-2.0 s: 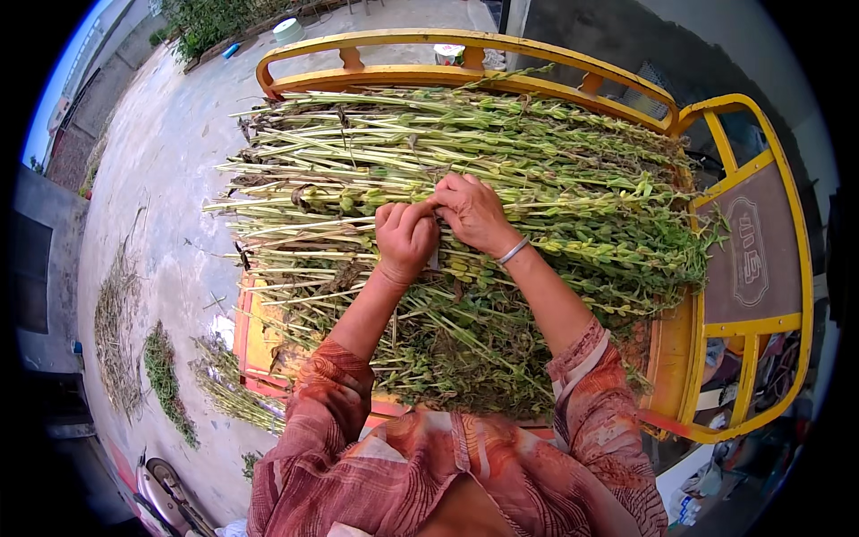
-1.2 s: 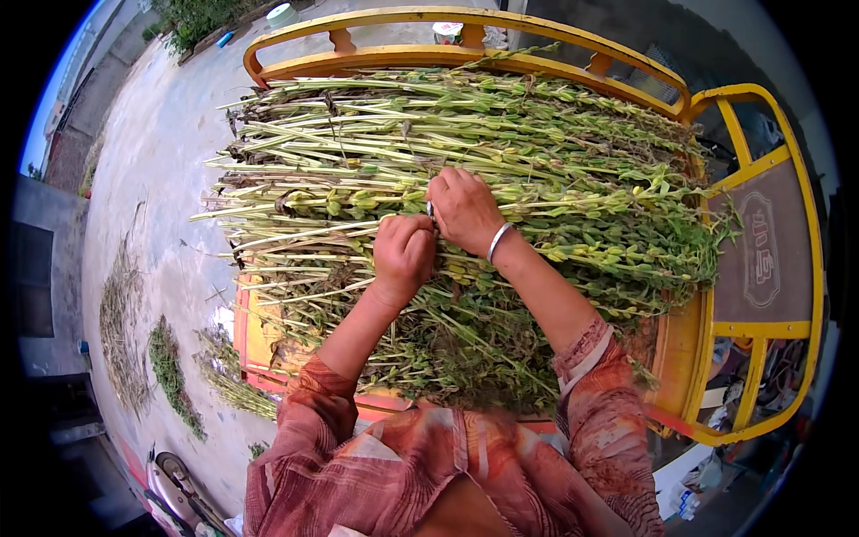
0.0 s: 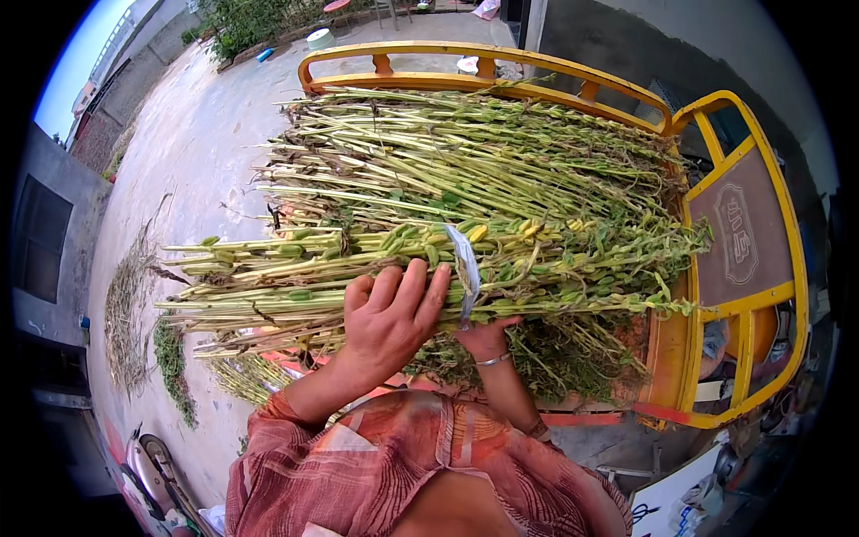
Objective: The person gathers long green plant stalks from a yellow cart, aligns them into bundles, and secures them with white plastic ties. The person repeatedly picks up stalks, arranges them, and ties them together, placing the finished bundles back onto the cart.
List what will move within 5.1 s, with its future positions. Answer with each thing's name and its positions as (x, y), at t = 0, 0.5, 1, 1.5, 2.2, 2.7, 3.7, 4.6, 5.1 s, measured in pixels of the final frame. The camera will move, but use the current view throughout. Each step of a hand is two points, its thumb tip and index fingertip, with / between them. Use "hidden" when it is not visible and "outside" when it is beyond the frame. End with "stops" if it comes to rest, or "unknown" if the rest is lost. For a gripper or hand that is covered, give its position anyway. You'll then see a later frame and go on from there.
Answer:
tied bundle of green stalks: (436, 275) (432, 319) (384, 397) (306, 414) (238, 386) (254, 383) stops
left hand: (427, 310)/(444, 265) (331, 433)/(335, 433) (257, 504)/(207, 469) outside/(251, 513) (260, 443)/(259, 447) (367, 491)/(375, 497) (333, 474)/(336, 475) (416, 383)/(415, 382) (437, 391)/(432, 389)
right hand: (517, 310)/(467, 271) (530, 415)/(496, 361) (437, 434)/(420, 384) (272, 463)/(273, 429) (228, 394)/(247, 383) (364, 398)/(374, 392) (492, 448)/(496, 451) (639, 396)/(635, 395) (708, 354)/(707, 356)

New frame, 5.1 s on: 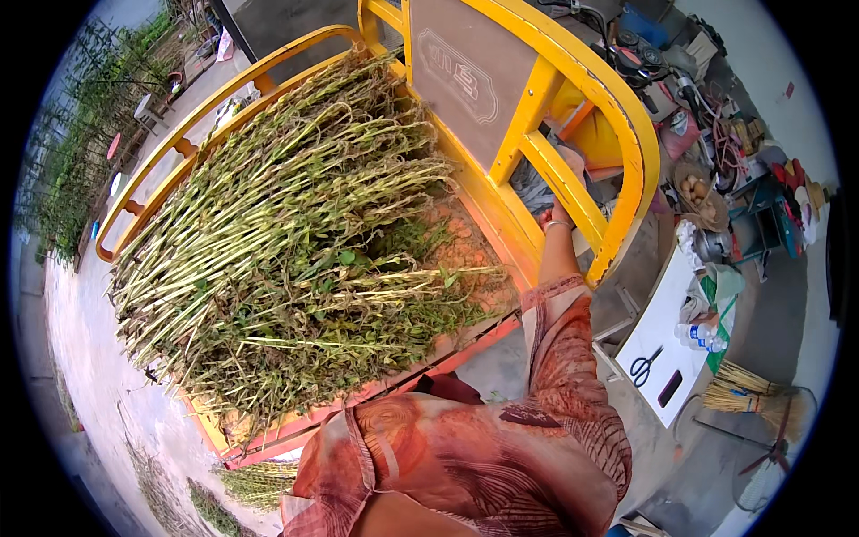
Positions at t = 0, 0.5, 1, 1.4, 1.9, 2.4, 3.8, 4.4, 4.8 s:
white plastic tie strip: hidden hidden hidden hidden hidden hidden (521, 230) (505, 231) (454, 248)
left hand: (335, 410)/(334, 410) (374, 328)/(371, 321) (517, 228)/(513, 231) (504, 233)/(501, 230) (501, 229)/(498, 229) (505, 230)/(505, 221) (512, 236)/(516, 242) (481, 250)/(488, 255) (385, 300)/(393, 314)
right hand: (556, 194)/(557, 197) (533, 231)/(536, 232) (520, 243)/(518, 234) (521, 237)/(521, 225) (527, 198)/(541, 196) (540, 231)/(545, 232) (516, 246)/(517, 243) (514, 203)/(510, 199) (524, 200)/(527, 201)

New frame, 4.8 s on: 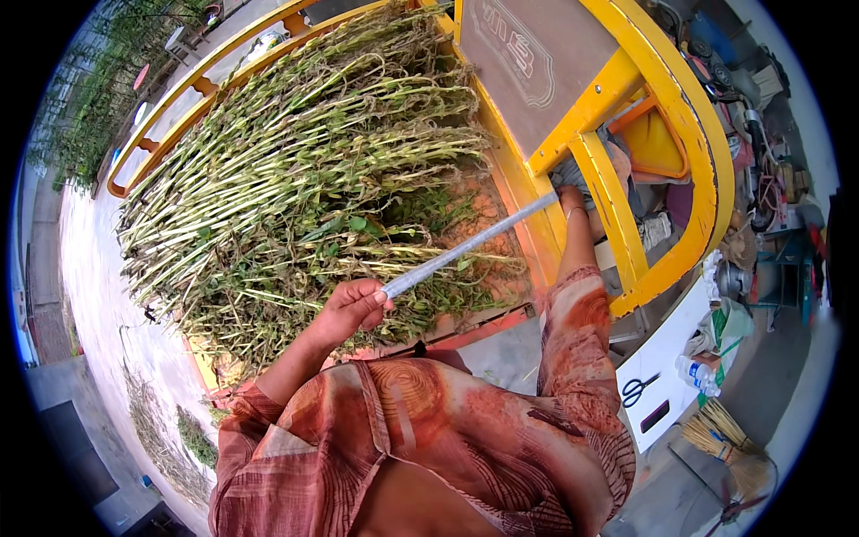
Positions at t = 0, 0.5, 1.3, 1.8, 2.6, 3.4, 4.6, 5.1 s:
white plastic tie strip: (470, 244) (248, 335) (186, 297) (195, 208) (202, 223) stops
bunch of green stalks with pods: hidden hidden hidden hidden hidden (270, 371) (286, 361) (273, 373)
left hand: (382, 292)/(388, 308) (202, 369)/(208, 377) (166, 356)/(174, 358) (220, 288)/(215, 285) (284, 378)/(287, 377) (265, 381)/(268, 379) (250, 410)/(253, 406) (239, 408)/(241, 404)
right hand: (558, 189)/(560, 190) (577, 192)/(586, 175) (227, 204)/(223, 204) (197, 122)/(187, 123) (329, 341)/(325, 331) (270, 362)/(267, 361) (297, 326)/(287, 322) (263, 324)/(259, 323)

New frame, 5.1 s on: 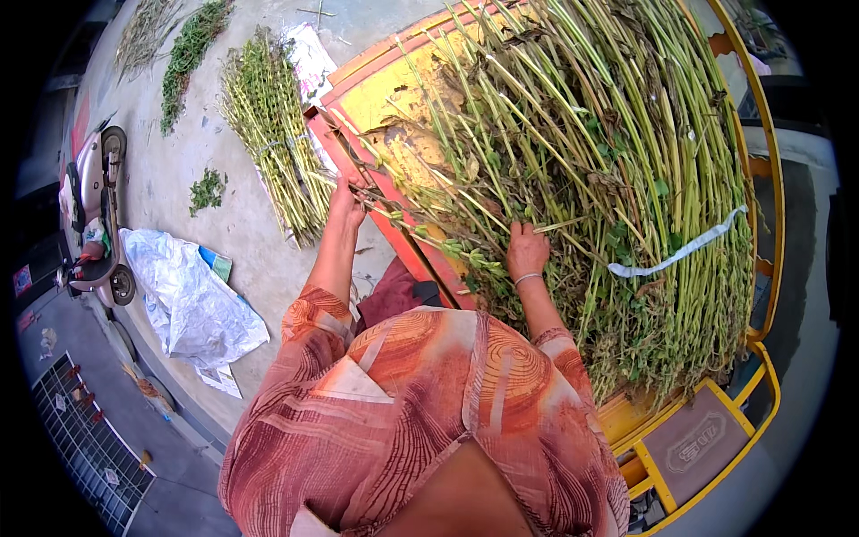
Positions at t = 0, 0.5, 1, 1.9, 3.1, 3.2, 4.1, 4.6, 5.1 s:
bunch of green stalks with pods: (436, 239) (428, 228) (448, 181) (484, 197) (585, 177) (567, 174) (651, 279) (679, 341) (663, 309)
left hand: (337, 172)/(351, 180) (347, 168)/(361, 178) (377, 111)/(407, 115) (463, 73)/(462, 88) (513, 36)/(523, 62) (494, 37)/(519, 58) (662, 45)/(651, 74) (790, 193)/(762, 203) (665, 43)/(655, 67)
right hand: (519, 238)/(520, 232) (471, 212)/(472, 209) (448, 174)/(450, 166) (463, 252)/(463, 239) (597, 326)/(604, 316) (590, 316)/(595, 302) (679, 372)/(660, 369) (745, 320)/(737, 331) (743, 416)/(727, 406)

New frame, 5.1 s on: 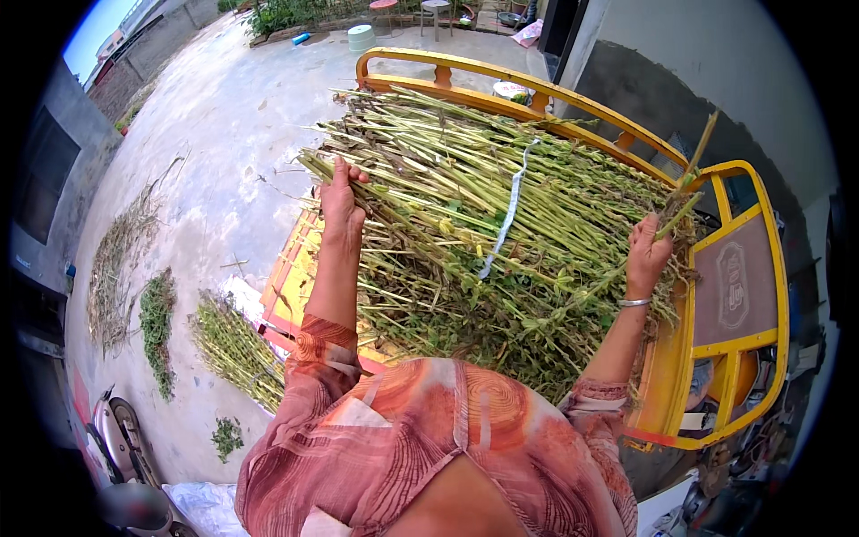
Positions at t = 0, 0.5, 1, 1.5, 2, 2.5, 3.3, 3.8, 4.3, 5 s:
bunch of green stalks with pods: (450, 255) (420, 234) (390, 232) (434, 268) (658, 264) (678, 230) (725, 199) (541, 178) (514, 215) (503, 193)
left hand: (335, 156)/(345, 168) (355, 164)/(367, 168) (339, 188)/(374, 174) (378, 165)/(377, 180) unknown
right hand: (652, 214)/(638, 232) (431, 235)/(444, 212) (341, 224)/(362, 156) (427, 298)/(470, 233) (559, 316)/(675, 310) (611, 319)/(664, 323) (528, 319)/(531, 303) (513, 326)/(522, 300) (531, 322)/(531, 317) (541, 185)/(551, 186)

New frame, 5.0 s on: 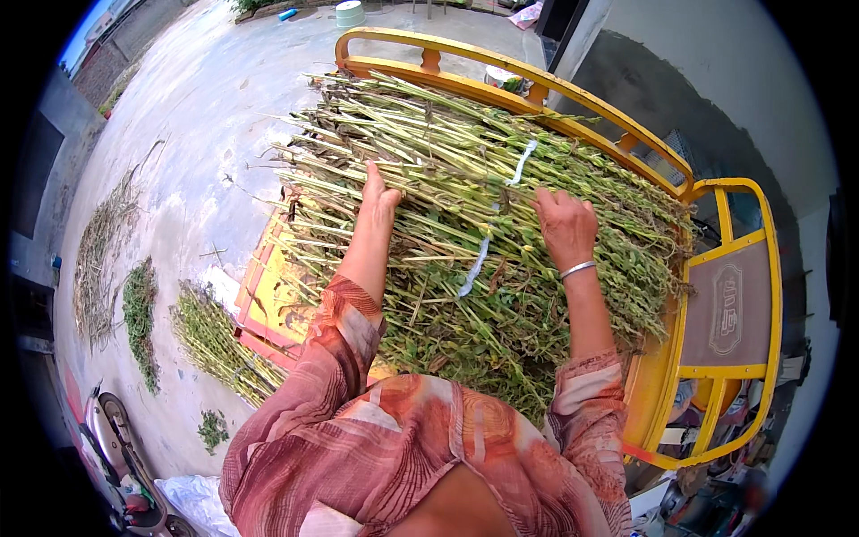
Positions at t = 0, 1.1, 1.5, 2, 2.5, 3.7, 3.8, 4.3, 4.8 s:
small handful of green stalks: hidden hidden hidden hidden (372, 334) (336, 316) (330, 316) (307, 322) (317, 338)
left hand: (365, 160)/(383, 158) (373, 167)/(382, 166) (380, 193)/(372, 197) (318, 378)/(318, 380) (324, 352)/(328, 348) (264, 262)/(273, 269) (262, 264)/(271, 269) (232, 279)/(247, 277) (226, 279)/(237, 285)
right hand: (535, 203)/(546, 205) (509, 241)/(525, 189) (501, 228)/(521, 204) (507, 240)/(526, 202) (390, 366)/(388, 339) (383, 346)/(388, 346) (374, 344)/(380, 345) (324, 334)/(333, 334) (388, 333)/(392, 323)

